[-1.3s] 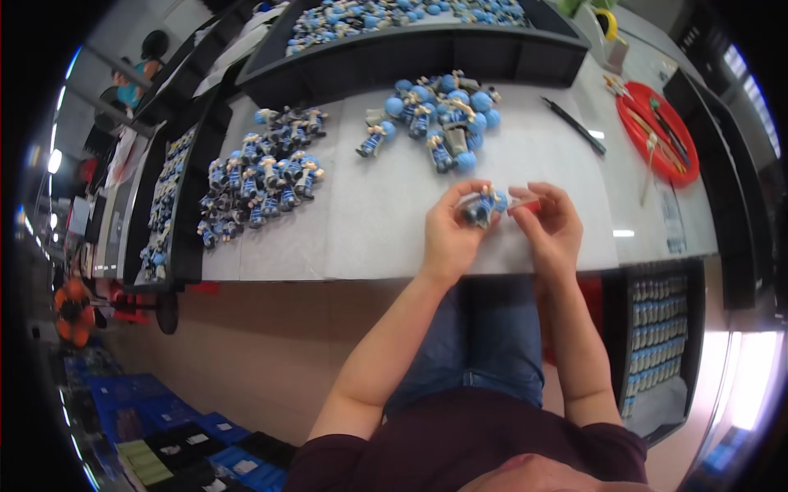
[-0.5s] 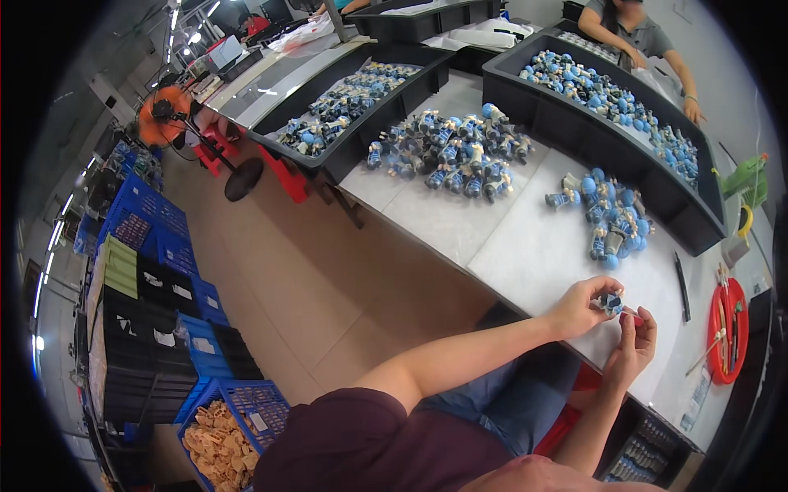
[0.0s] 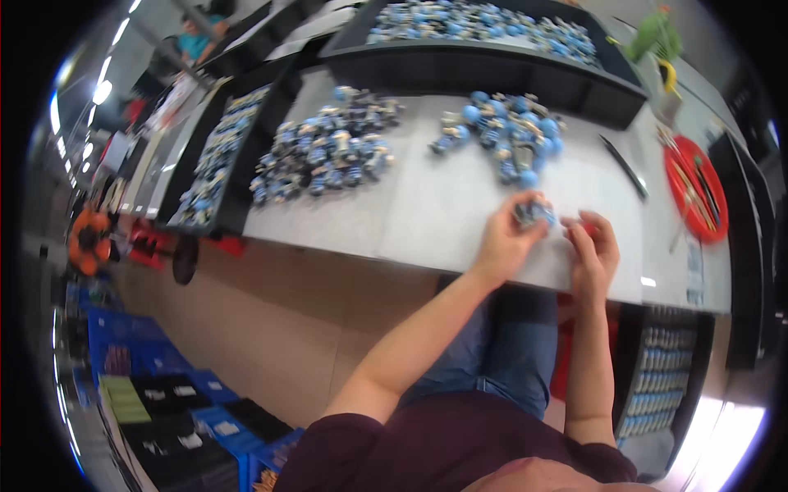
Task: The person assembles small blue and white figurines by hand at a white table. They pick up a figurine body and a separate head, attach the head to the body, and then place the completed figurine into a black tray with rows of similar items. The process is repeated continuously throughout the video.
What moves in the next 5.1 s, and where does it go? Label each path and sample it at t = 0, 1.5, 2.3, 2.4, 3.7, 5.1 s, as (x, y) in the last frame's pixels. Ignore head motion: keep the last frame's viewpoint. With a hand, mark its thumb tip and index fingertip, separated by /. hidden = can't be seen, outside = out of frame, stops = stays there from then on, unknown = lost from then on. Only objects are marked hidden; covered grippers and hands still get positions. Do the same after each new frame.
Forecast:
blue-haired figurine: (532, 214) (515, 214) (514, 219) (514, 220) (514, 221) (511, 226)
left hand: (545, 225)/(541, 196) (494, 186)/(509, 179) (499, 197)/(508, 188) (499, 197)/(508, 188) (499, 205)/(508, 193) (500, 221)/(506, 197)
right hand: (576, 227)/(580, 212) (522, 240)/(525, 218) (518, 244)/(522, 221) (519, 244)/(522, 221) (520, 244)/(527, 223) (516, 251)/(532, 227)

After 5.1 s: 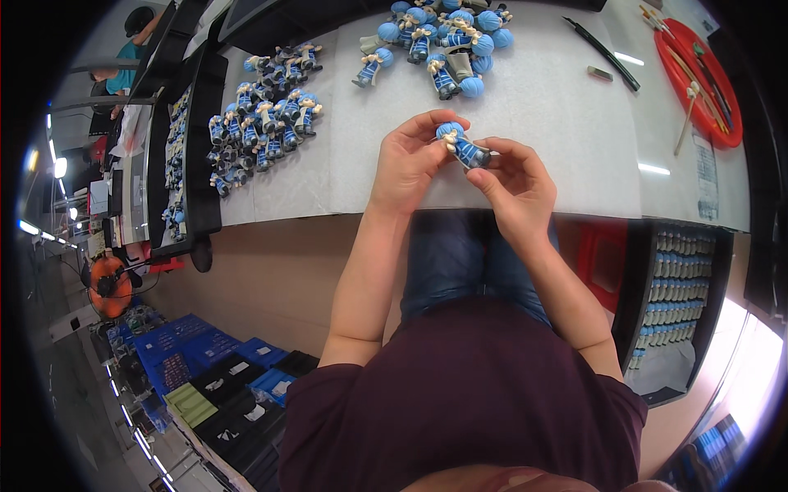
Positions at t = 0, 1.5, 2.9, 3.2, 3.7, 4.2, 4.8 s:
blue-haired figurine: (462, 145) (469, 131) (673, 360) (643, 357) (642, 353) hidden hidden
blue-haired figurine: (464, 71) (464, 71) (464, 71) (464, 71) (464, 71) (464, 71) (491, 99)
left hand: (448, 142)/(452, 112) (453, 136)/(453, 99) (421, 130)/(430, 111) (416, 129)/(422, 111) (424, 132)/(430, 114) (471, 149)/(477, 130) (460, 130)/(476, 118)
right hand: (472, 174)/(488, 142) (487, 155)/(496, 131) (670, 362)/(678, 360) (642, 361)/(649, 357) (641, 356)/(647, 353) (667, 228)/(673, 218) (496, 125)/(504, 92)

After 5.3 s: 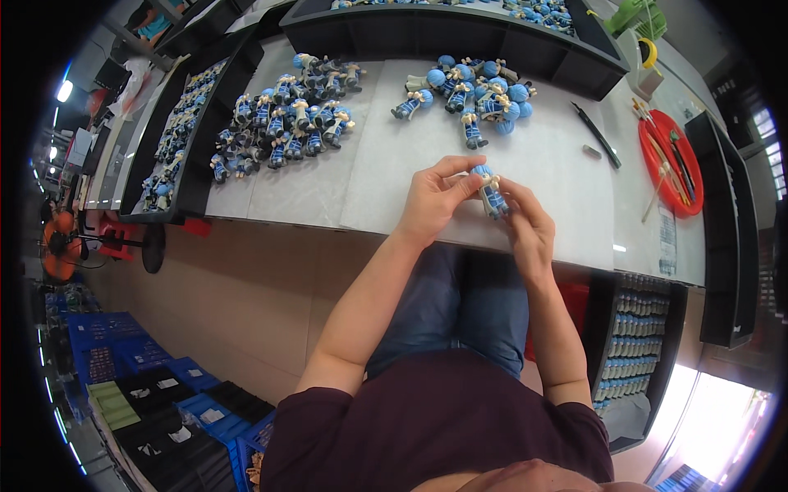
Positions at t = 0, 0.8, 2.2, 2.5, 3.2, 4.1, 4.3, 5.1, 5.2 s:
blue-haired figurine: (489, 191) (482, 188) (490, 187) (489, 183) (489, 184) (609, 414) (607, 409) hidden hidden
left hand: (476, 174)/(486, 158) (465, 165)/(478, 153) (474, 176)/(479, 158) (471, 178)/(472, 149) (466, 184)/(475, 157) (431, 154)/(439, 141) (433, 156)/(442, 143) (475, 186)/(484, 173) (477, 188)/(486, 176)
right hand: (503, 206)/(502, 179) (496, 210)/(494, 191) (496, 215)/(510, 187) (495, 212)/(512, 181) (494, 207)/(503, 185) (605, 417)/(611, 416) (605, 412)/(607, 413) (636, 266)/(645, 253) (580, 197)/(586, 174)

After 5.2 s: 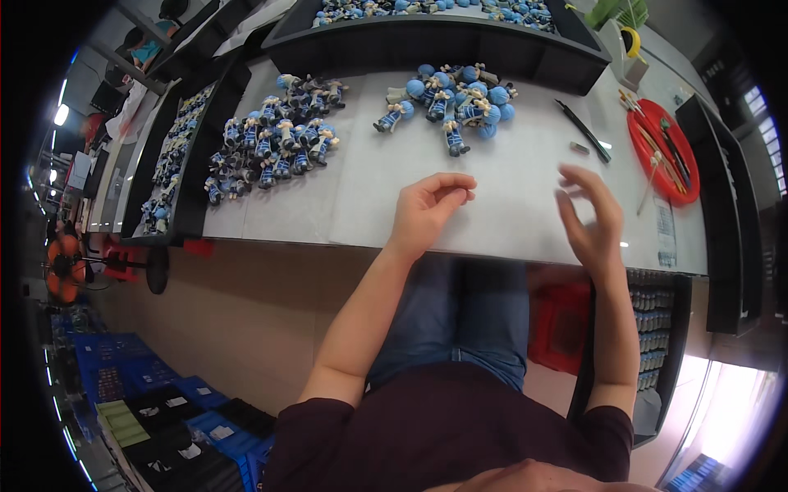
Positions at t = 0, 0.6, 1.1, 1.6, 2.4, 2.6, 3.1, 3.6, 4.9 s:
blue-haired figurine: (486, 111) (483, 199) (479, 195) (471, 190) (469, 190) (469, 189) (474, 190) (470, 183) (641, 408)
left hand: (464, 193)/(472, 180) (456, 174)/(478, 170) (463, 181)/(475, 164) (454, 174)/(465, 158) (453, 172)/(465, 159) (451, 167)/(463, 161) (458, 177)/(462, 161) (452, 180)/(454, 149) (413, 165)/(424, 148)
right hand: (570, 195)/(573, 170) (497, 193)/(488, 174) (492, 206)/(493, 175) (487, 207)/(488, 181) (482, 212)/(486, 184) (477, 214)/(487, 181) (481, 214)/(497, 178) (483, 208)/(493, 176) (639, 407)/(640, 409)

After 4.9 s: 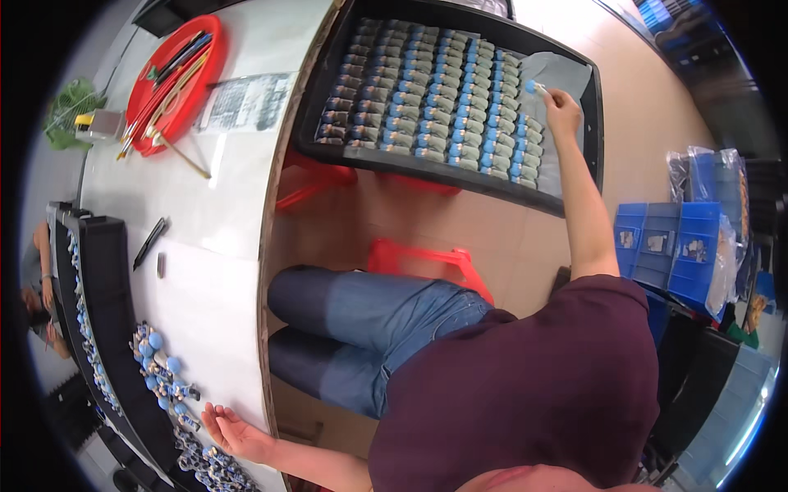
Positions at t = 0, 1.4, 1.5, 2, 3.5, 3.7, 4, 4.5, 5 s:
blue-haired figurine: hidden (184, 392) (191, 404) (213, 414) stops
left hand: (217, 422)/(203, 411) (216, 406)/(207, 398) (212, 410)/(203, 401) (205, 421)/(197, 399) (208, 418)/(197, 402) (208, 417)/(198, 401) (208, 415)/(198, 398) (209, 419)/(198, 403) (216, 412)/(197, 406)
right hand: (537, 92)/(541, 89) (195, 383)/(179, 376) (199, 394)/(182, 383) (231, 405)/(210, 393) (235, 404)/(211, 392) (236, 405)/(211, 393) (234, 410)/(210, 394) (230, 411)/(208, 393) (232, 399)/(202, 386)

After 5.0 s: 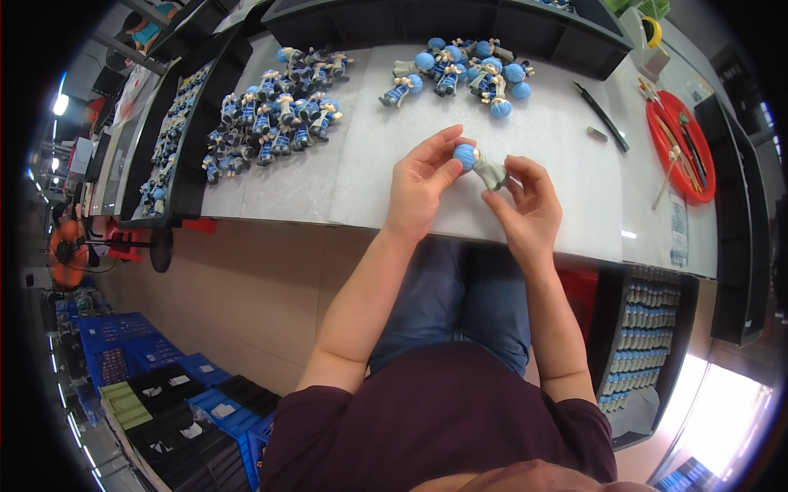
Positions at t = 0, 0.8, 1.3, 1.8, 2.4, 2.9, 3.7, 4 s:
blue-haired figurine: (479, 166) (672, 297) (627, 403) hidden hidden hidden hidden hidden
blue-haired figurine: (400, 91) hidden hidden hidden (400, 85) (471, 157) (460, 163) (461, 164)
left hand: (461, 161)/(462, 129) (433, 153)/(441, 130) (424, 142)/(432, 124) (450, 160)/(455, 142) (411, 89)/(405, 67) (472, 149)/(471, 125) (442, 147)/(454, 132) (444, 150)/(454, 132)
right hand: (487, 194)/(510, 159) (665, 312)/(678, 308) (627, 405)/(633, 405) (628, 400)/(632, 402) (603, 237)/(619, 217) (466, 192)/(484, 156) (489, 180)/(477, 162) (492, 179)/(478, 163)

